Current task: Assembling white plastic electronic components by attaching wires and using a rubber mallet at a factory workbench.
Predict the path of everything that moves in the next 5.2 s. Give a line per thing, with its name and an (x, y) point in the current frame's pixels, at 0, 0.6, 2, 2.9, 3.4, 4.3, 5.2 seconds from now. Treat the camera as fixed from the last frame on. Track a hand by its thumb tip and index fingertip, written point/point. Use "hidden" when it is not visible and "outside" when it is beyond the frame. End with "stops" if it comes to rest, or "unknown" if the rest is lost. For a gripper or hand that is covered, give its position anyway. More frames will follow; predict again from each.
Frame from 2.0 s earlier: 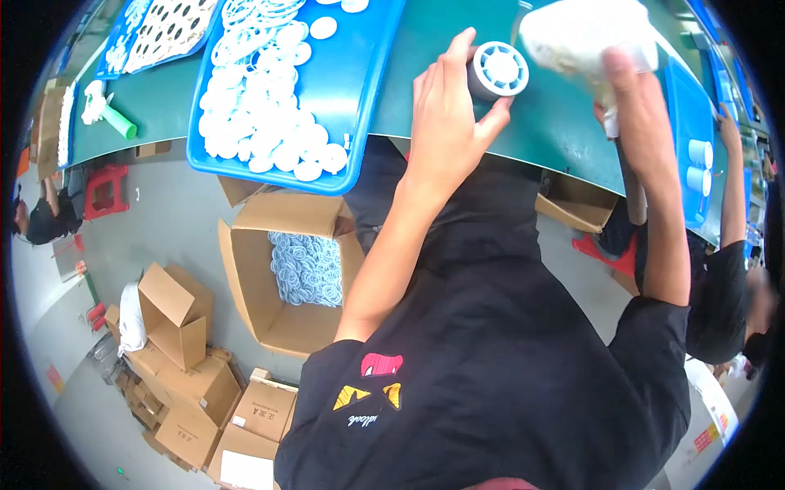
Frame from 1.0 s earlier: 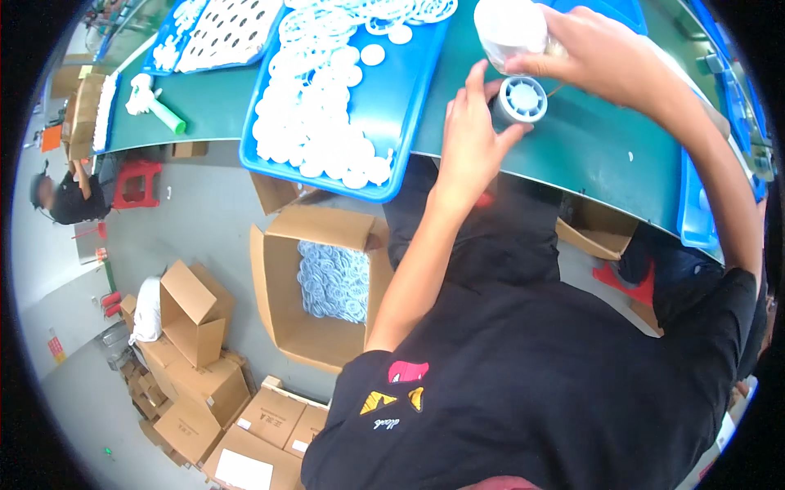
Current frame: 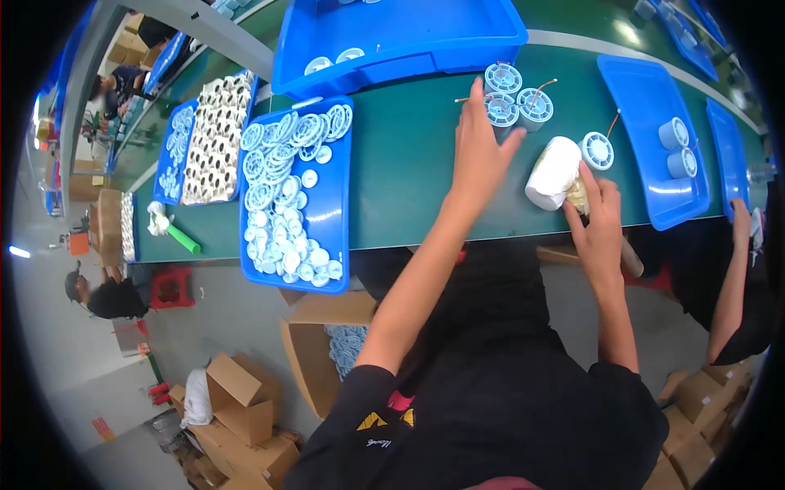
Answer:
white cloth-wrapped mallet: (561, 180) (520, 194) stops
cylindrical wired fan housing: (500, 113) (387, 200) (422, 199) (425, 201) (423, 198) stops
small white plastic disc: (309, 179) (309, 179) (410, 195) (427, 197) (424, 194) stops
white slotted plastic ring: hidden hidden hidden (389, 111) (451, 142) (435, 189) (430, 186)
left hand: (514, 125)/(478, 77) (426, 195)/(356, 166) (450, 208)/(408, 182) (452, 211)/(411, 187) (450, 208)/(409, 183) (444, 212)/(407, 181) (451, 200)/(400, 179)
right hand: (568, 203)/(582, 162) (397, 169)/(397, 166) (424, 186)/(408, 174) (394, 117)/(379, 109) (455, 162)/(439, 135) (429, 217)/(411, 176) (431, 211)/(412, 175)

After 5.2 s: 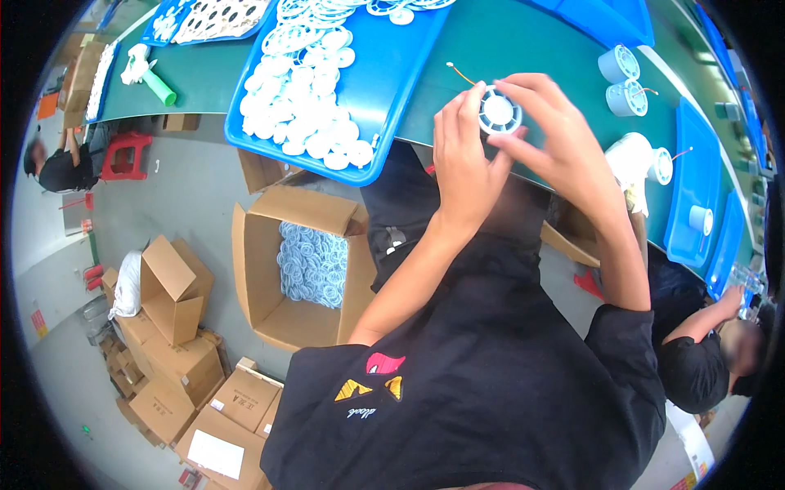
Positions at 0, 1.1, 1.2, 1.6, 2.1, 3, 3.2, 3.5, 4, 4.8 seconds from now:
white cloth-wrapped mallet: (629, 165) (580, 118) (599, 118) (597, 92) (573, 38) (603, 158) (614, 157) (631, 173) (641, 156) (641, 156)
cylindrical wired fan housing: (498, 114) (508, 106) (510, 113) (512, 106) (518, 109) (654, 152) stops
cylindrical wired fan housing: (627, 99) (627, 99) (627, 99) (627, 99) (627, 99) (627, 99) (627, 99) (618, 100) (480, 95) (491, 107)
small white plastic disc: (498, 110) (513, 104) (513, 112) (515, 104) (523, 107) (659, 151) stops
white slotted plastic ring: (498, 111) (513, 104) (513, 112) (515, 104) (523, 107) (659, 151) stops
left hand: (518, 135)/(480, 87) (522, 136)/(490, 64) (520, 139)/(488, 69) (521, 134)/(490, 65) (534, 137)/(474, 57) (550, 184)/(567, 160) (538, 106)/(540, 84) (619, 122)/(616, 62) (488, 126)/(462, 45) (491, 130)/(482, 81)
right hand: (503, 136)/(501, 90) (577, 137)/(571, 150) (597, 136)/(583, 149) (597, 109)/(580, 121) (582, 51)/(583, 73) (579, 196)/(593, 159) (588, 186)/(613, 159) (606, 200)/(633, 173) (487, 72)/(485, 76) (399, 35)/(403, 17)

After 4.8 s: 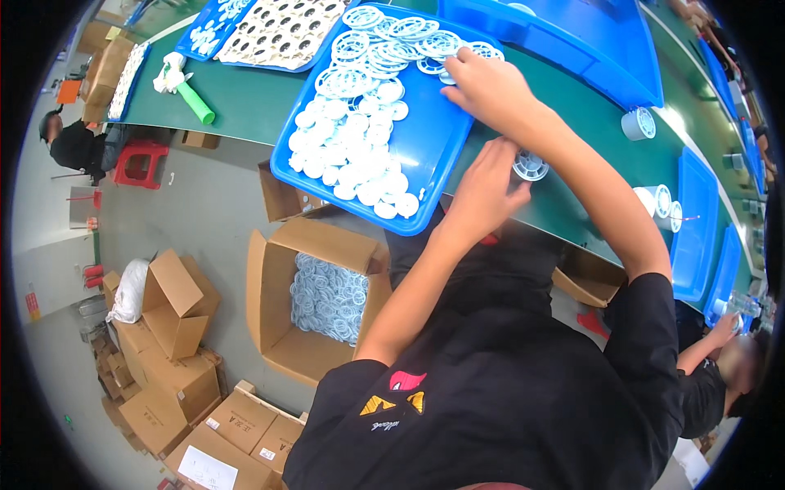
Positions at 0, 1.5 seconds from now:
small white plastic disc: (448, 77) (533, 154)
right hand: (448, 86)/(452, 69) (454, 73)/(466, 52)

